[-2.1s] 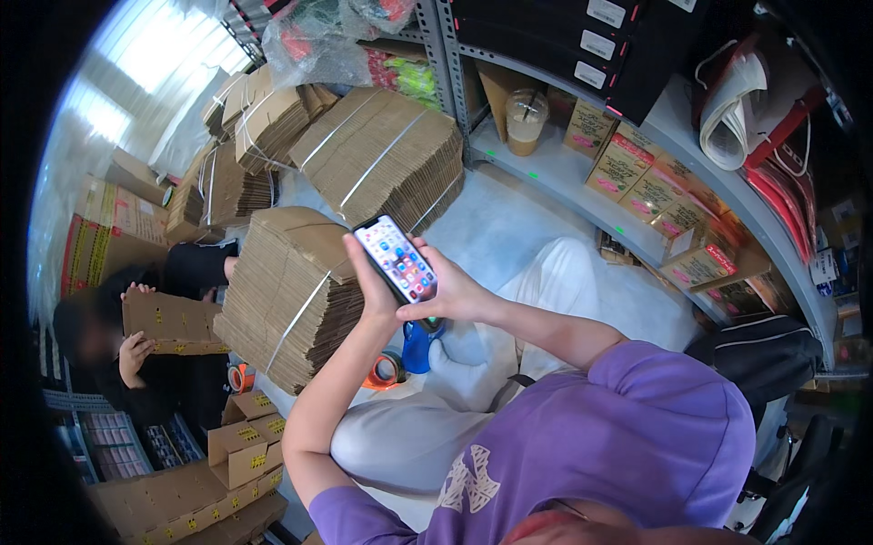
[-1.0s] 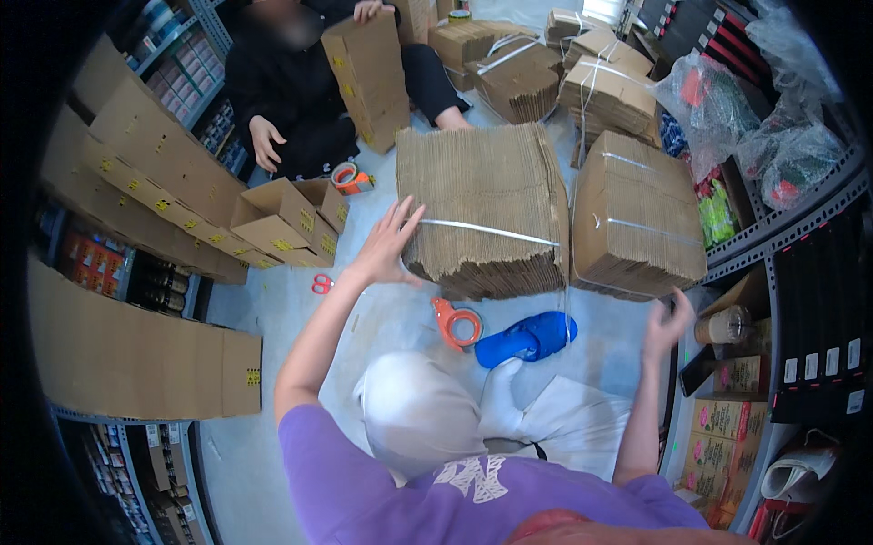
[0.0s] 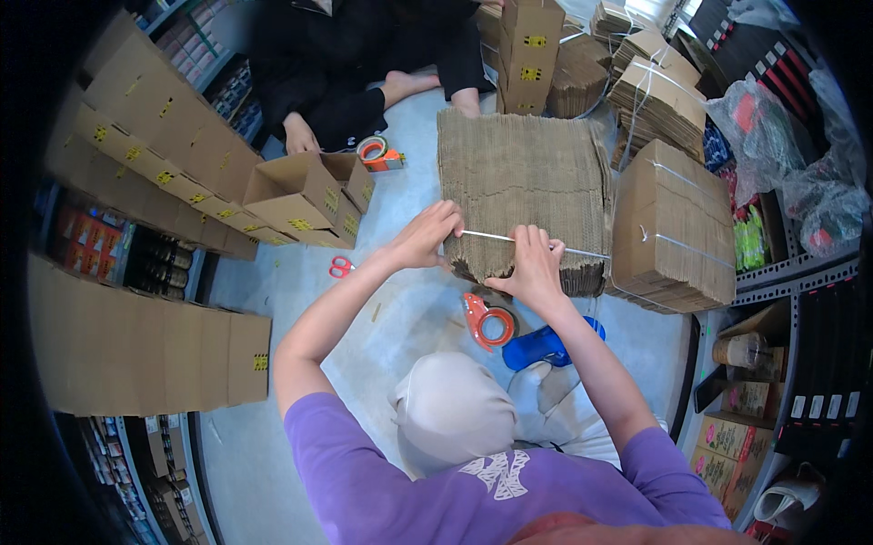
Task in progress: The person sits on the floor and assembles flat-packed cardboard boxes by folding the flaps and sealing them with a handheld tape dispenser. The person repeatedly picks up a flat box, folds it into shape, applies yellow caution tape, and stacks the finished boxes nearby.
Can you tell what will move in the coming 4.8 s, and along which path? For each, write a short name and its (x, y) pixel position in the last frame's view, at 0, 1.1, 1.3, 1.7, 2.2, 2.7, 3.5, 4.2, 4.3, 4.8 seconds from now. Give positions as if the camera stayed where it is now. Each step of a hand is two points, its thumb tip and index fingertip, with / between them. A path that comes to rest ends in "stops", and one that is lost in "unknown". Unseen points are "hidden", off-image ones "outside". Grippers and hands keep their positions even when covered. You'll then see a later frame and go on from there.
bundle of flat cardboard boxes: (524, 198) (546, 193) (546, 193) (554, 204) (549, 201) (544, 200) (519, 199) (519, 201) (525, 200) (518, 196)
white plastic strap: (496, 237) (550, 240) (571, 255) (596, 294) (594, 294) (589, 329) (569, 342) stops
small cardboard box: hidden hidden hidden hidden (621, 212) (618, 213) (616, 215) (631, 215) (652, 215) (423, 313)
left hand: (449, 262)/(457, 232) (491, 255)/(483, 234) (487, 242)/(482, 219) (474, 248)/(464, 203) (484, 221)/(459, 181) (438, 213)/(430, 191) (406, 199)/(414, 207) (401, 241)/(388, 211) (405, 248)/(394, 218) (418, 447)/(407, 431)
right hand: (490, 286)/(513, 239) (461, 249)/(482, 227) (476, 256)/(484, 231) (537, 351)/(535, 344) (630, 296)/(629, 296) (600, 341)/(608, 338) (614, 205)/(629, 192) (630, 209)/(633, 166) (664, 191)/(673, 145) (583, 278)/(616, 207)

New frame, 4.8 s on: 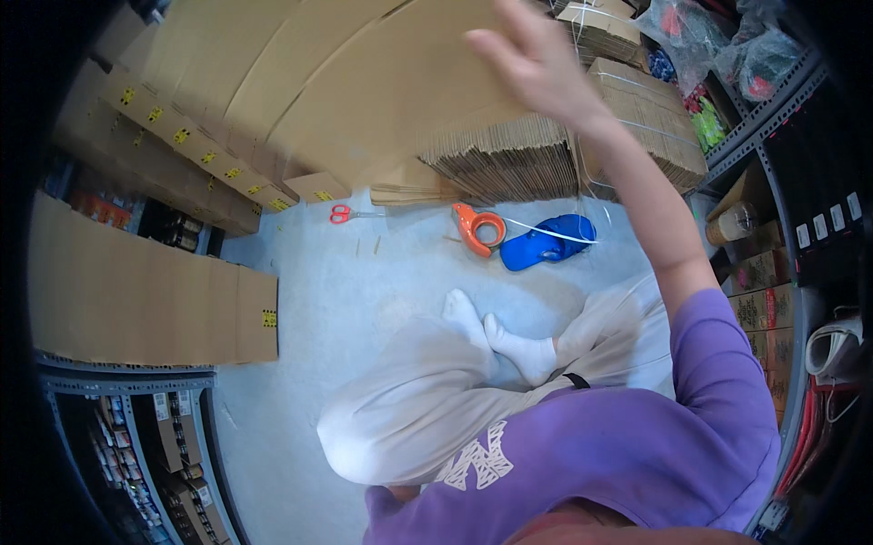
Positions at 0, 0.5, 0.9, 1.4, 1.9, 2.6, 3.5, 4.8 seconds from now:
small cardboard box: (389, 89) (212, 270) (314, 320) (321, 315) (294, 287) (375, 323) (352, 338) (379, 336)
left hand: (430, 386)/(416, 370) (425, 422)/(407, 410) (432, 431)/(416, 419) (405, 432)/(404, 419) (420, 437)/(404, 438) (439, 463)/(424, 468) (355, 331)/(330, 364) (311, 361)/(304, 365)
right hand: (478, 30)/outside (256, 208)/(236, 206) (365, 287)/(349, 284) (347, 295)/(298, 295) (331, 270)/(263, 250) (388, 316)/(347, 300) (370, 343)/(351, 324) (391, 312)/(354, 310)

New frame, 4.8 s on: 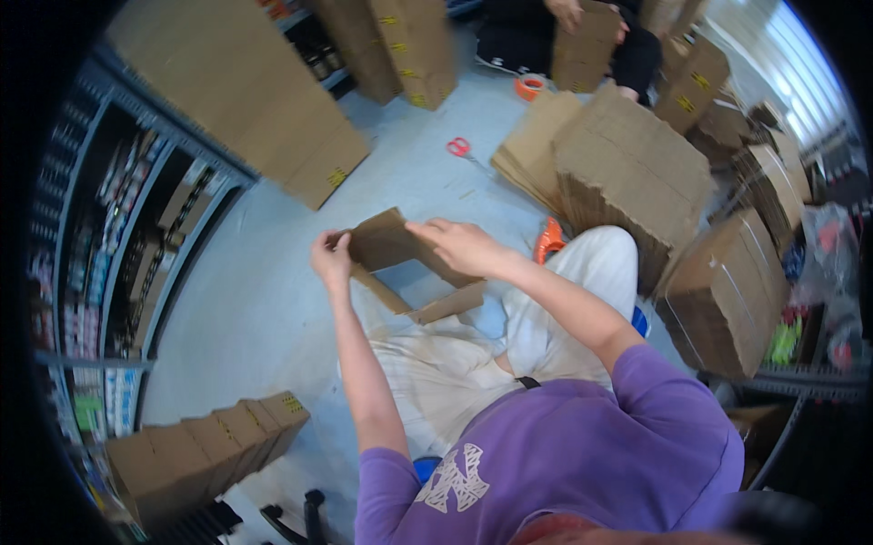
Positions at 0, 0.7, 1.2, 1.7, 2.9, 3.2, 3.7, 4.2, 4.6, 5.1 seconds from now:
small cardboard box: (412, 266) (402, 228) (406, 223) (414, 276) (406, 283) (412, 281) (420, 273) (426, 276) (431, 281) (437, 267)
left hand: (344, 238)/(336, 236) (330, 217)/(320, 211) (338, 202)/(328, 197) (343, 266)/(335, 259) (349, 280)/(342, 277) (359, 280)/(343, 247) (361, 274)/(359, 244) (377, 280)/(369, 251) (383, 287)/(370, 240) (417, 281)/(411, 247)
right hand: (437, 257)/(412, 231) (467, 267)/(458, 263) (455, 248)/(451, 241) (451, 285)/(436, 267) (425, 290)/(423, 259) (414, 268)/(405, 238) (399, 261)/(385, 220) (408, 242)/(388, 221) (408, 239)/(390, 218) (422, 219)/(402, 202)

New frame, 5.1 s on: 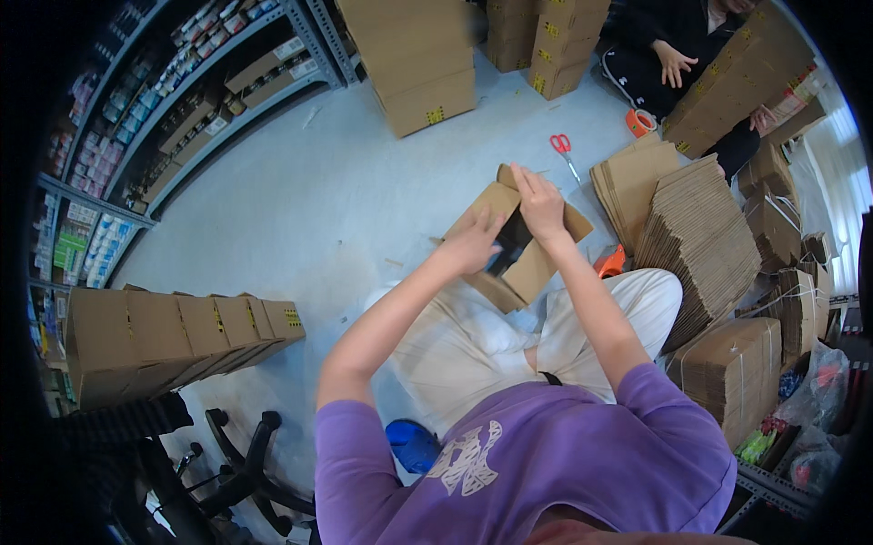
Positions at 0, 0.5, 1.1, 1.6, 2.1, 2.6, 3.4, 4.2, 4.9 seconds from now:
small cardboard box: (516, 243) (509, 241) (517, 234) (507, 251) (508, 255) (488, 254) (499, 252) (485, 258) (485, 258)
orange tape dispenser: (610, 262) (610, 262) (610, 262) (610, 262) (610, 262) (610, 262) (581, 231) (526, 233) (512, 244)
left hand: (489, 247)/(497, 213) (443, 267)/(472, 241) (480, 218)/(457, 201) (471, 232)/(449, 205) (460, 208)/(452, 205) (444, 217)/(431, 224) (479, 214)/(462, 213) (235, 327)/(182, 347) (296, 278)/(268, 252)
right hand: (523, 193)/(514, 168) (499, 270)/(492, 236) (526, 234)/(512, 222) (491, 234)/(491, 203) (480, 255)/(483, 218) (554, 250)/(559, 239) (589, 249)/(598, 233) (523, 259)/(535, 234) (504, 264)/(519, 239)

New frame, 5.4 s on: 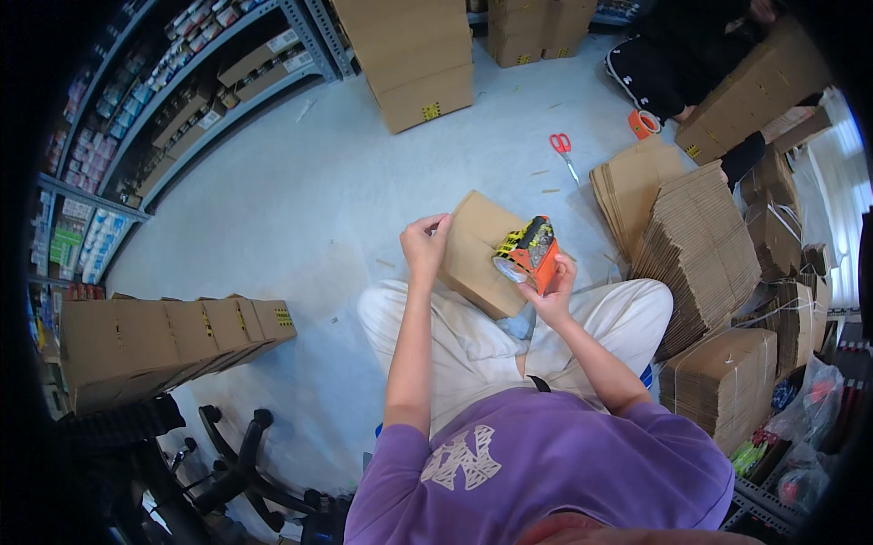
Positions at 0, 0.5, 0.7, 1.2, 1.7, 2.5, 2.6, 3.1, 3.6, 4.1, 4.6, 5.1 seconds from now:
small cardboard box: (486, 253) (479, 253) (480, 253) (482, 253) (490, 251) (487, 250) (487, 250) (487, 250) (487, 250) (502, 251) (518, 262) (490, 236)
orange tape dispenser: (531, 256) (541, 237) (545, 234) (525, 260) (528, 260) (529, 263) (529, 263) (511, 253) (492, 228) (534, 269) (577, 329) (579, 314)
left hand: (447, 216)/(443, 215) (453, 215)/(439, 225) (445, 211)/(438, 216) (450, 209)/(444, 211) (467, 209)/(461, 211) (492, 232)/(493, 243) (496, 233)/(495, 245) (464, 203)/(461, 209) (462, 202)/(456, 209) (479, 194)/(452, 183) (491, 201)/(472, 185) (511, 281)/(541, 256)
right hand: (518, 283)/(553, 251) (529, 266)/(562, 233) (526, 265)/(561, 233) (503, 290)/(531, 260) (516, 299)/(545, 261) (526, 292)/(536, 268) (525, 291)/(534, 267) (517, 286)/(511, 249) (494, 251)/(497, 222) (528, 283)/(534, 268) (570, 352)/(570, 323) (581, 323)/(578, 301)

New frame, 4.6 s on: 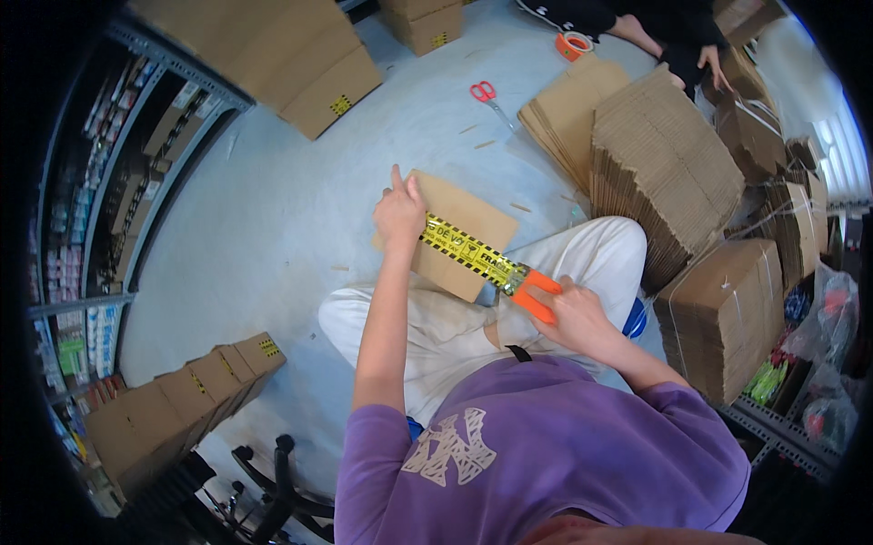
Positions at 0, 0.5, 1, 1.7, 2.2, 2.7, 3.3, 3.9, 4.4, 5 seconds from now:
small cardboard box: (453, 237) (418, 218) (398, 183) (436, 196) (436, 196) (436, 196) (441, 197) (435, 198) (429, 202) (378, 222)
orange tape dispenser: (535, 292) (533, 275) (539, 202) (529, 241) (501, 221) (509, 228) (543, 250) (528, 196) stops
left hand: (413, 179)/(392, 168) (459, 254)/(481, 220) (413, 229)/(403, 189) (472, 198)/(466, 175) (453, 203)/(454, 204) (394, 172)/(392, 174) (474, 182)/(465, 144) (480, 210)/(486, 163) (409, 205)/(389, 180) (330, 229)/(344, 214)
right hand: (533, 317)/(527, 286) (537, 284)/(530, 260) (560, 239)/(554, 199) (540, 269)/(546, 252) (529, 259)/(513, 230) (533, 263)/(514, 227) (556, 279)/(537, 247) (535, 214)/(522, 187) (494, 188)/(468, 197) (415, 160)/(407, 173)

